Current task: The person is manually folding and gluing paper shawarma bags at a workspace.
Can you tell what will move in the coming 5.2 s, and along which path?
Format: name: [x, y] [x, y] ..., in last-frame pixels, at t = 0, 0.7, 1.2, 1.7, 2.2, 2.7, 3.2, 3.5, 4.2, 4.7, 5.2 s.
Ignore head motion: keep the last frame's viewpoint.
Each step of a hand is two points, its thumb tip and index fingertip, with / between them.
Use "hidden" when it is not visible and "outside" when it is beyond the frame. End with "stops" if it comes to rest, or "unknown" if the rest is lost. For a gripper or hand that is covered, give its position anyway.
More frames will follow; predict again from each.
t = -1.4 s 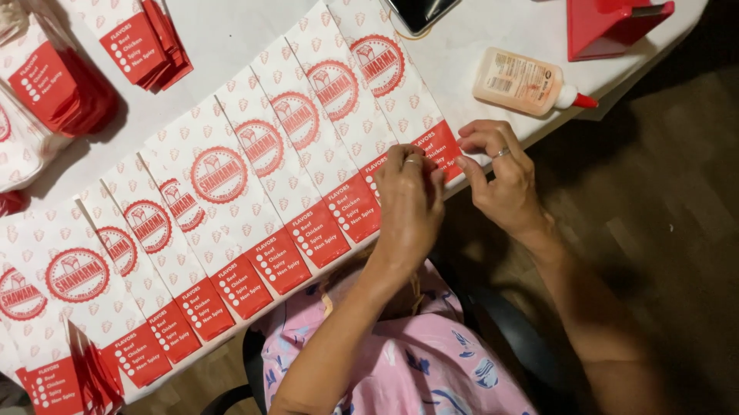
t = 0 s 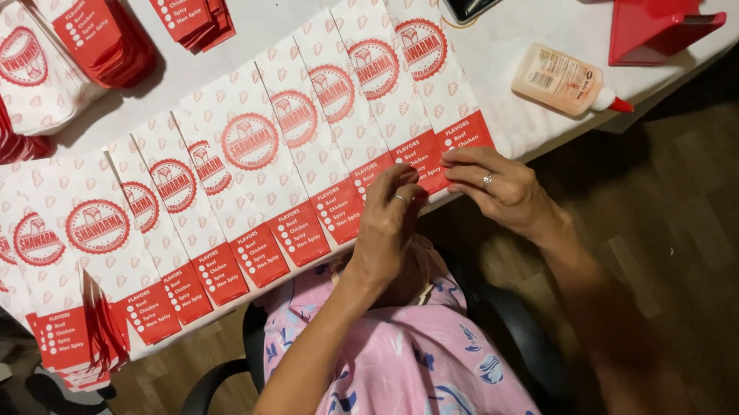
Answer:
left hand: [425, 194]/[423, 192] [429, 195]/[421, 194] [423, 194]/[416, 195] [440, 189]/[417, 184] [425, 196]/[419, 184] [379, 220]/[374, 208] [376, 217]/[372, 207] [378, 220]/[374, 215] [381, 215]/[374, 220] [375, 220]/[370, 210] [382, 217]/[371, 209]
right hand: [448, 182]/[442, 174] [452, 182]/[446, 176] [438, 179]/[456, 177] [440, 169]/[449, 164] [429, 179]/[448, 162] [401, 206]/[397, 190] [400, 207]/[393, 197] [400, 204]/[395, 198] [399, 200]/[408, 203] [392, 196]/[401, 189] [397, 193]/[399, 192]

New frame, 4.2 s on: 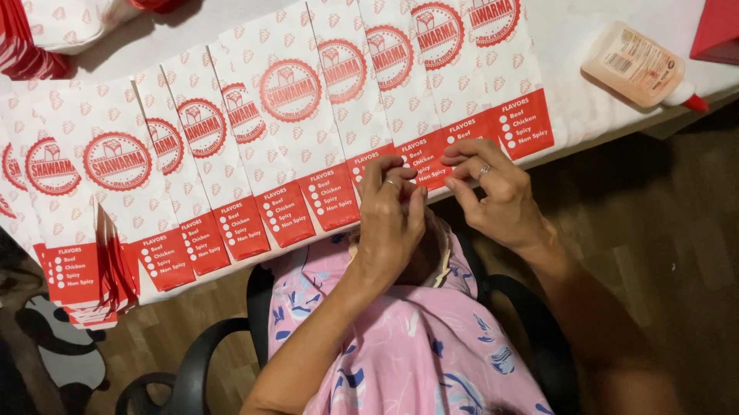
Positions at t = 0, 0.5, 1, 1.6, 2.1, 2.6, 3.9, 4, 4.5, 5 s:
left hand: [420, 189]/[412, 194] [413, 194]/[411, 182] [422, 191]/[414, 181] [375, 217]/[370, 198] [367, 215]/[365, 211] [368, 216]/[365, 211] [366, 208]/[364, 200] [363, 209]/[364, 202] [318, 241]/[316, 227] [313, 236]/[313, 230]
right hand: [444, 176]/[453, 180] [438, 170]/[448, 164] [444, 168]/[447, 166] [415, 192]/[413, 179] [392, 204]/[388, 200] [391, 204]/[391, 202] [380, 193]/[390, 186] [371, 198]/[387, 187] [346, 225]/[341, 212] [338, 222]/[334, 219]

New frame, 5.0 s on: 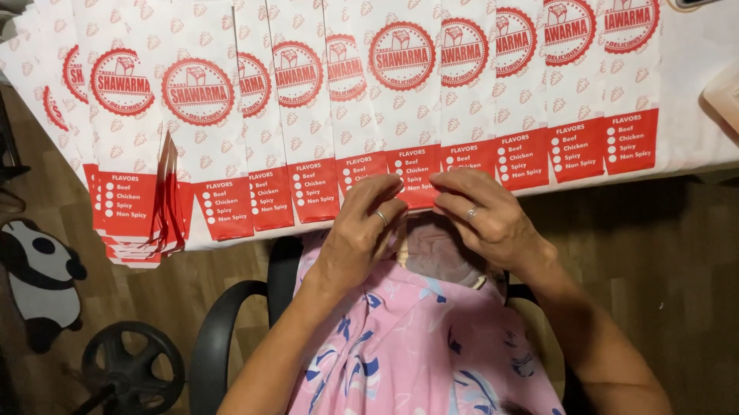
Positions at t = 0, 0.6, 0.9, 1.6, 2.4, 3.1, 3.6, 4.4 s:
left hand: [405, 211]/[404, 205] [405, 204]/[401, 209] [404, 204]/[398, 201] [403, 201]/[400, 196] [353, 222]/[349, 212] [351, 221]/[348, 215] [349, 215]/[349, 216] [355, 220]/[350, 215]
right hand: [437, 202]/[433, 198] [434, 197]/[440, 201] [417, 197]/[436, 189] [432, 195]/[438, 188] [373, 214]/[370, 203] [375, 212]/[378, 210] stops

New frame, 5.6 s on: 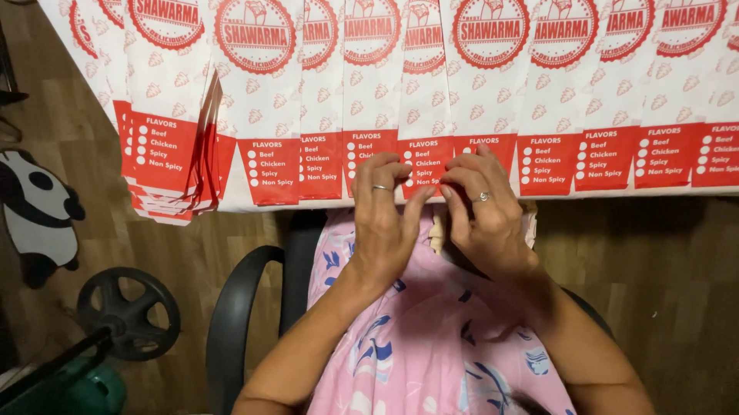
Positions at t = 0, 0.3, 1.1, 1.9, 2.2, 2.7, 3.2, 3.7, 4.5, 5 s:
red and white shawarma paper bag: [321, 78] [321, 78] [321, 78] [321, 78] [321, 78] [321, 78] [321, 78] [321, 78] [310, 84] [305, 84]
left hand: [427, 187]/[408, 174] [407, 188]/[407, 173] [346, 204]/[344, 190] [348, 201]/[345, 195] [350, 205]/[347, 199] [353, 192]/[344, 197] [338, 192]/[329, 191] [338, 187]/[339, 181] [292, 209]/[283, 189] [284, 208]/[281, 196]
right hand: [441, 185]/[444, 178] [432, 185]/[439, 176] [364, 206]/[363, 194] [375, 200]/[373, 194] [377, 200]/[377, 195] [377, 189]/[387, 196] [375, 187]/[379, 184] [374, 187]/[379, 183] [310, 203]/[308, 191] [310, 202]/[310, 198]

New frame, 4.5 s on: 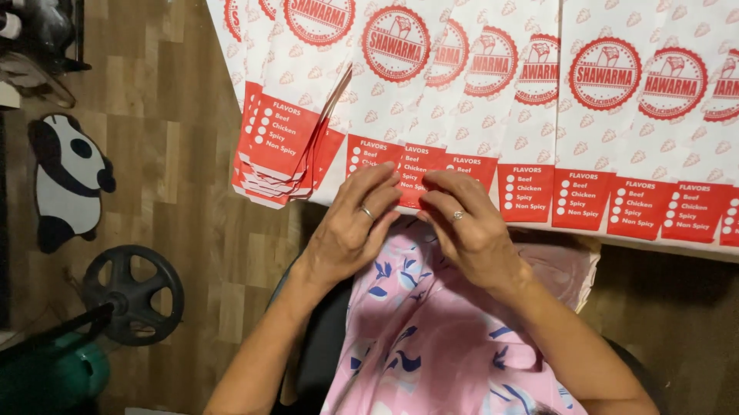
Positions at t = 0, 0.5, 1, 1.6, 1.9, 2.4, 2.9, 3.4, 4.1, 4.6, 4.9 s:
left hand: [402, 210]/[401, 188] [391, 207]/[391, 195] [391, 204]/[391, 196] [391, 196]/[383, 195] [384, 192]/[380, 186] [383, 190]/[384, 184] [361, 197]/[370, 189] [334, 195]/[337, 176] [334, 198]/[336, 194] [340, 193]/[339, 195] [342, 189]/[333, 194]
right hand: [420, 206]/[422, 195] [422, 205]/[421, 201] [422, 205]/[425, 202] [418, 196]/[427, 199] [419, 190]/[424, 188] [421, 196]/[425, 187] [424, 199]/[423, 193] [349, 203]/[354, 192] [363, 203]/[365, 201] [366, 196]/[373, 197] [369, 192]/[378, 200]

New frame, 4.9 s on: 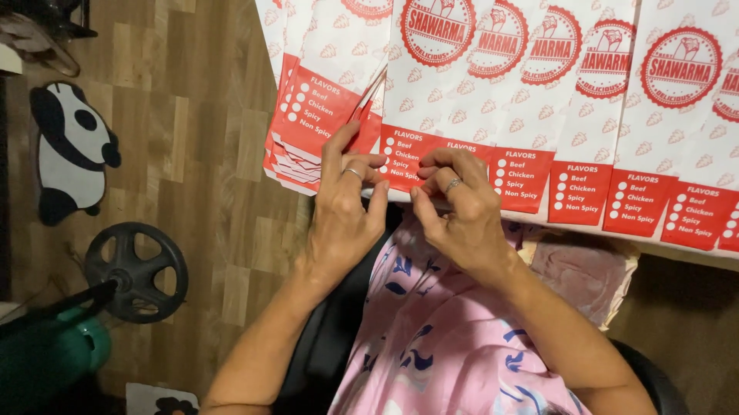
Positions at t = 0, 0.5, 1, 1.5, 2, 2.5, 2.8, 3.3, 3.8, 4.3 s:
red and white shawarma paper bag: [425, 77] [425, 78] [425, 74] [426, 73] [437, 65] [481, 71] stops
mauve cloth with cream edging: [580, 274] [580, 274] [580, 274] [580, 274] [580, 274] [580, 274] [580, 274] [601, 271] [590, 280] [592, 274]
left hand: [384, 178]/[374, 183] [379, 177]/[374, 183] [368, 172]/[367, 170] [399, 176]/[377, 163] [381, 173]/[378, 164] [482, 200]/[473, 194] [584, 229]/[585, 215] [585, 285]/[585, 262] [587, 274]/[585, 273] [556, 262]/[554, 262]
right hand: [414, 183]/[424, 192] [410, 183]/[417, 178] [414, 184]/[415, 179] [416, 187]/[417, 178] [409, 181]/[423, 176] [567, 210]/[572, 215] outside [598, 283]/[611, 267] [599, 276]/[599, 279] [595, 288]/[599, 295]

